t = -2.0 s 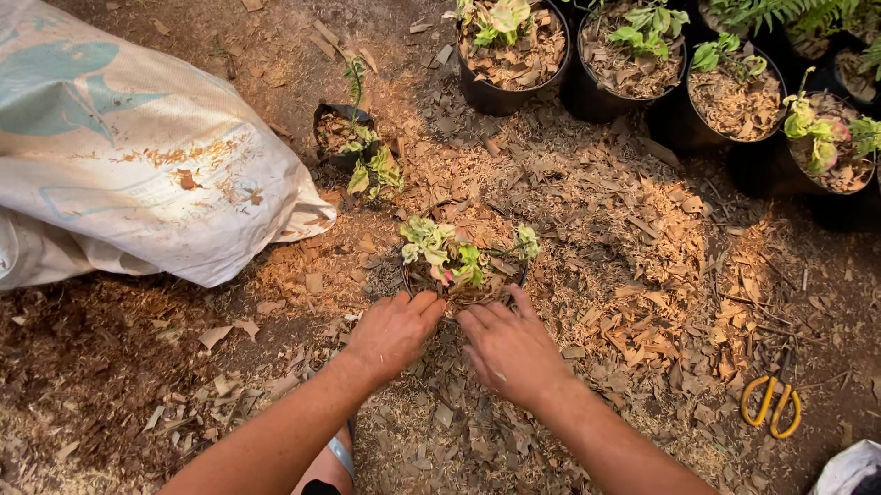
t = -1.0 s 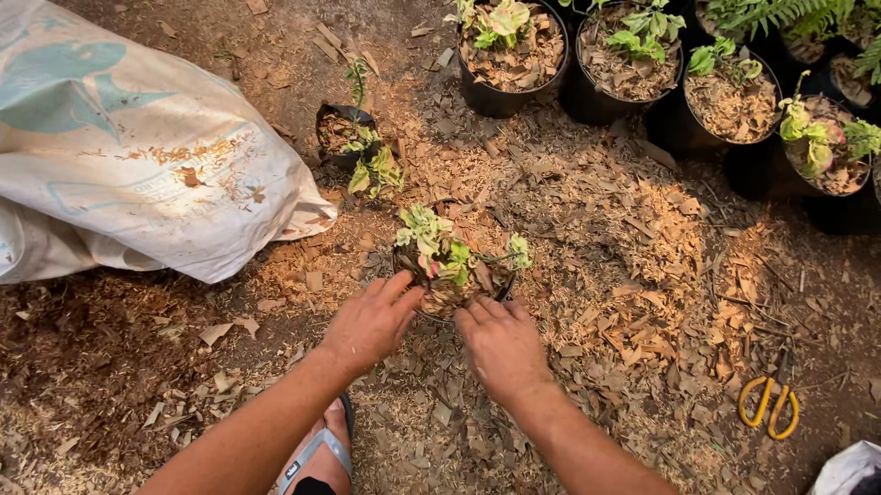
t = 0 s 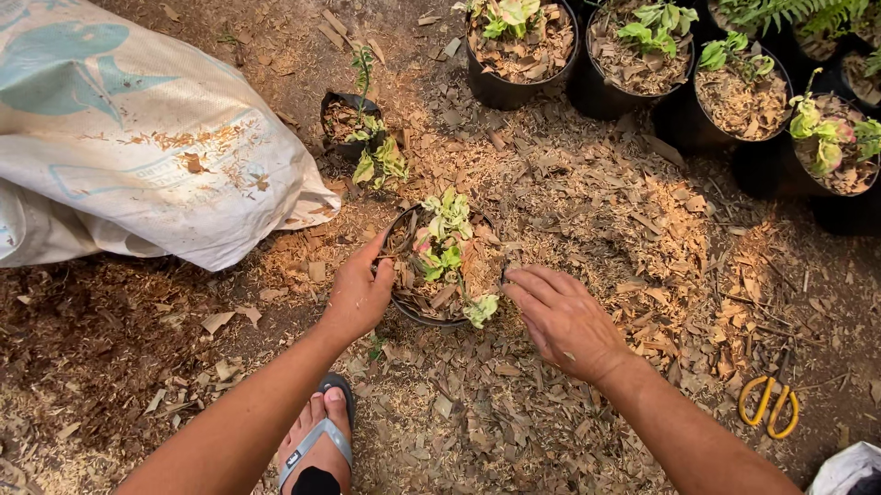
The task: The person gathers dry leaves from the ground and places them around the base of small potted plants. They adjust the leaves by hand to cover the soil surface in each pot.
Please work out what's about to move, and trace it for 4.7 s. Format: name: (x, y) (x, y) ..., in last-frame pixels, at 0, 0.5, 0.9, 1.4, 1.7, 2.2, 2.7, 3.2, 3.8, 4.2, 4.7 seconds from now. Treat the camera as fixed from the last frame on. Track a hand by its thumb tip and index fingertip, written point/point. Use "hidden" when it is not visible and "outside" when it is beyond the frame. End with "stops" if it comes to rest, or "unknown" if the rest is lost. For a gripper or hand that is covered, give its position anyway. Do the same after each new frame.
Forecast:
left hand: (386, 262)/(389, 224) (378, 272)/(364, 239) (434, 357)/(451, 319) (401, 340)/(437, 317) (393, 344)/(420, 315) (391, 326)/(390, 291) (394, 324)/(399, 300) (390, 328)/(402, 298) (398, 340)/(414, 319) (401, 347)/(425, 325) (375, 334)/(404, 317)
right hand: (527, 315)/(507, 285) (503, 307)/(483, 292) (517, 321)/(524, 338) (510, 293)/(492, 284) (503, 278)/(492, 260) (488, 322)/(480, 288) (473, 313)/(473, 281) (540, 305)/(541, 294) (501, 330)/(479, 299) (506, 333)/(463, 311) (496, 298)/(494, 289)

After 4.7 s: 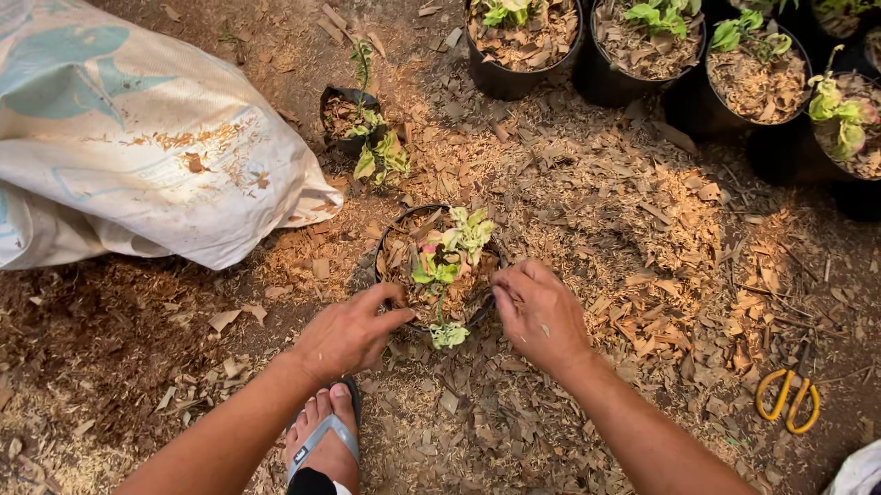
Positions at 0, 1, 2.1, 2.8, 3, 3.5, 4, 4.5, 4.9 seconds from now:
left hand: (380, 331)/(408, 314) (393, 249)/(379, 221) (389, 260)/(386, 243) (420, 238)/(417, 220) (414, 235)/(407, 228) (401, 337)/(404, 312) (398, 329)/(400, 316) (395, 337)/(413, 320) (403, 339)/(428, 315)
right hand: (500, 292)/(499, 284) (508, 268)/(518, 258) (499, 294)/(511, 251) (493, 300)/(500, 285) (491, 300)/(499, 282) (478, 335)/(471, 301) (477, 299)/(490, 287) (514, 334)/(519, 339) (498, 345)/(468, 318)

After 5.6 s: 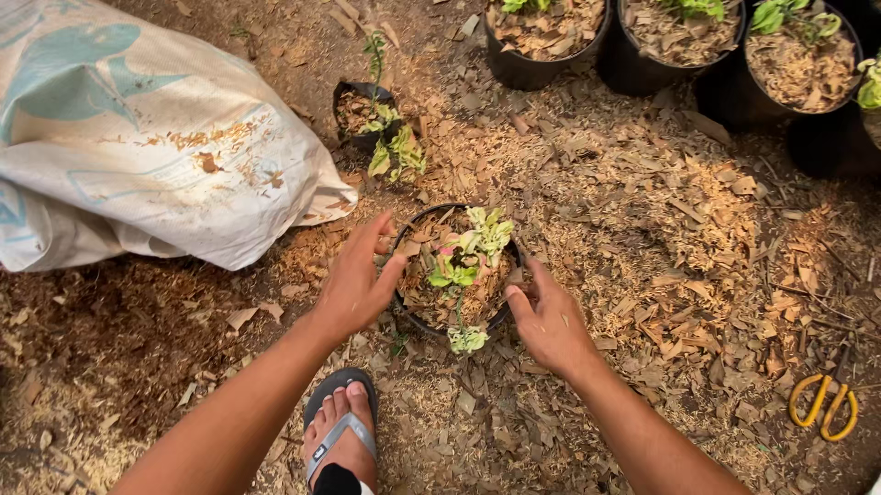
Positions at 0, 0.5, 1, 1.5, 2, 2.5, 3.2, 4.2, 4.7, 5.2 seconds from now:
black grow bag with variegated plant: (457, 272) (462, 282) (461, 316) (461, 318) (469, 307) (465, 308) (456, 323) (459, 321) (465, 313) (452, 310)
left hand: (399, 259)/(390, 220) (403, 278)/(397, 260) (424, 261)/(434, 254) (417, 284)/(417, 270) (412, 309)/(402, 289) (423, 338)/(423, 343) (398, 378)/(403, 335) (398, 385)/(427, 361) (398, 365)/(424, 347) (373, 346)/(403, 333)
right hand: (511, 292)/(523, 253) (510, 295)/(512, 275) (515, 301)/(502, 272) (512, 297)/(501, 287) (566, 344)/(554, 344) (437, 400)/(446, 343) (452, 412)/(453, 373) (478, 410)/(488, 359) (511, 415)/(512, 395) (499, 333)/(512, 290)

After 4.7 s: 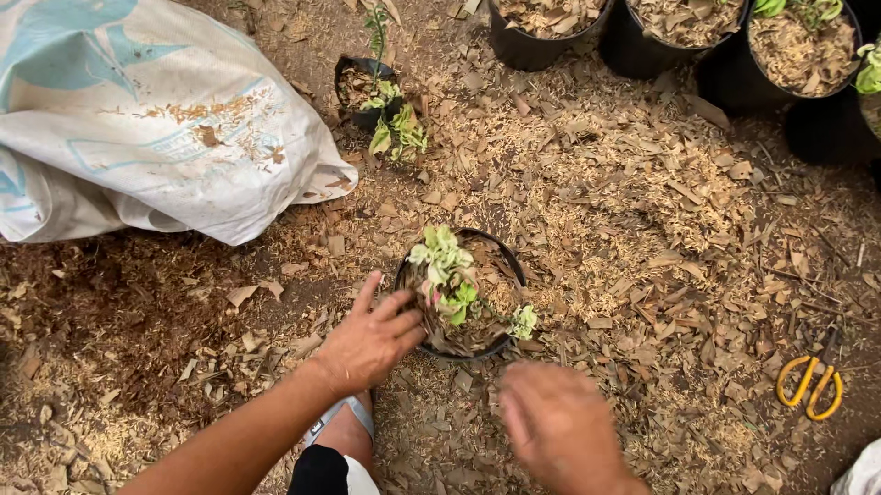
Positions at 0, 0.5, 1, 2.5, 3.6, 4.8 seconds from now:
black grow bag with variegated plant: (460, 294) (447, 290) (446, 294) (447, 277) (444, 270) (432, 248)
left hand: (394, 346)/(419, 328) (368, 327)/(398, 314) (376, 316)/(391, 283) (401, 261)/(411, 236) (400, 246)/(409, 231) (390, 272)/(362, 244)
right hand: (505, 391)/(506, 372) (494, 312)/(506, 271) (504, 309)/(503, 289) (577, 293)/(563, 290) (547, 291)/(559, 241) (542, 447)/(544, 390)

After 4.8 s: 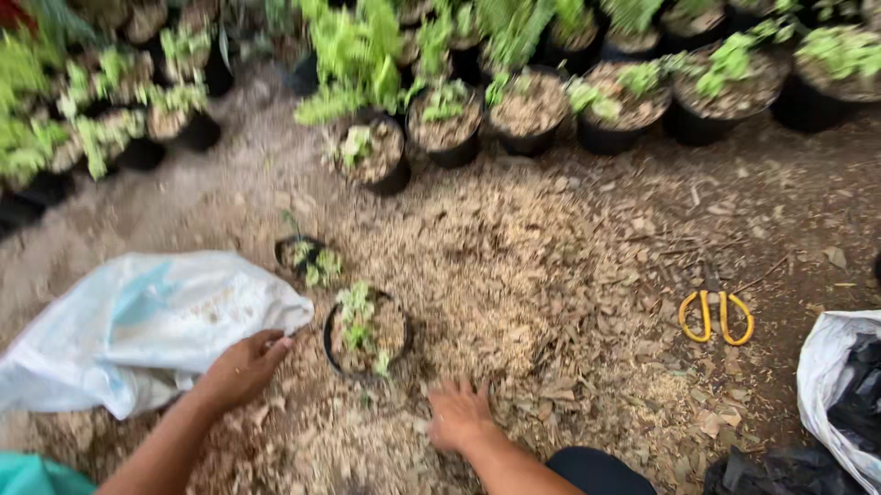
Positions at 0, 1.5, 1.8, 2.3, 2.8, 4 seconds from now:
black grow bag with variegated plant: (366, 334) (366, 334) (367, 349) (372, 346) (372, 351) (361, 328)
left hand: (284, 344)/(277, 337) (251, 294)/(254, 292) (292, 364)/(290, 354) (294, 378)/(297, 356) (301, 381)/(289, 343) (312, 390)/(311, 364)
right hand: (431, 432)/(434, 393) (415, 425)/(408, 395) (380, 365)/(392, 343) (372, 327)/(376, 316) (366, 359)/(385, 333) (355, 368)/(359, 364)

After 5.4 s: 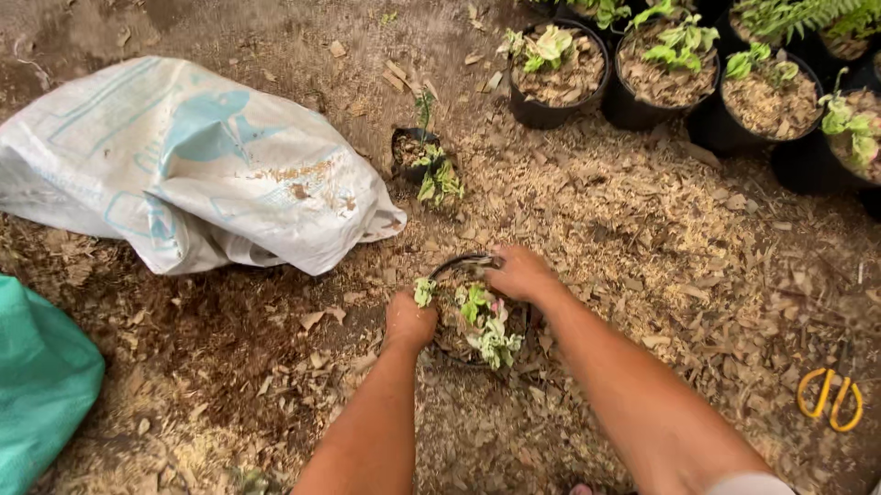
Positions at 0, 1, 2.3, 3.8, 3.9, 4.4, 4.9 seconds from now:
black grow bag with variegated plant: (476, 311) (486, 290) (482, 298) (477, 303) stops
left hand: (428, 316)/(423, 305) (452, 317)/(449, 300) (445, 319)/(437, 314) (433, 313)/(429, 301) (431, 318)/(432, 310) (433, 302)/(428, 293) (432, 312)/(417, 295)
right hand: (487, 283)/(494, 282) (534, 317)/(538, 298) (570, 315)/(578, 284) (528, 336)/(525, 296) (526, 339)/(523, 303) (522, 347)/(522, 307) (552, 348)/(517, 326)

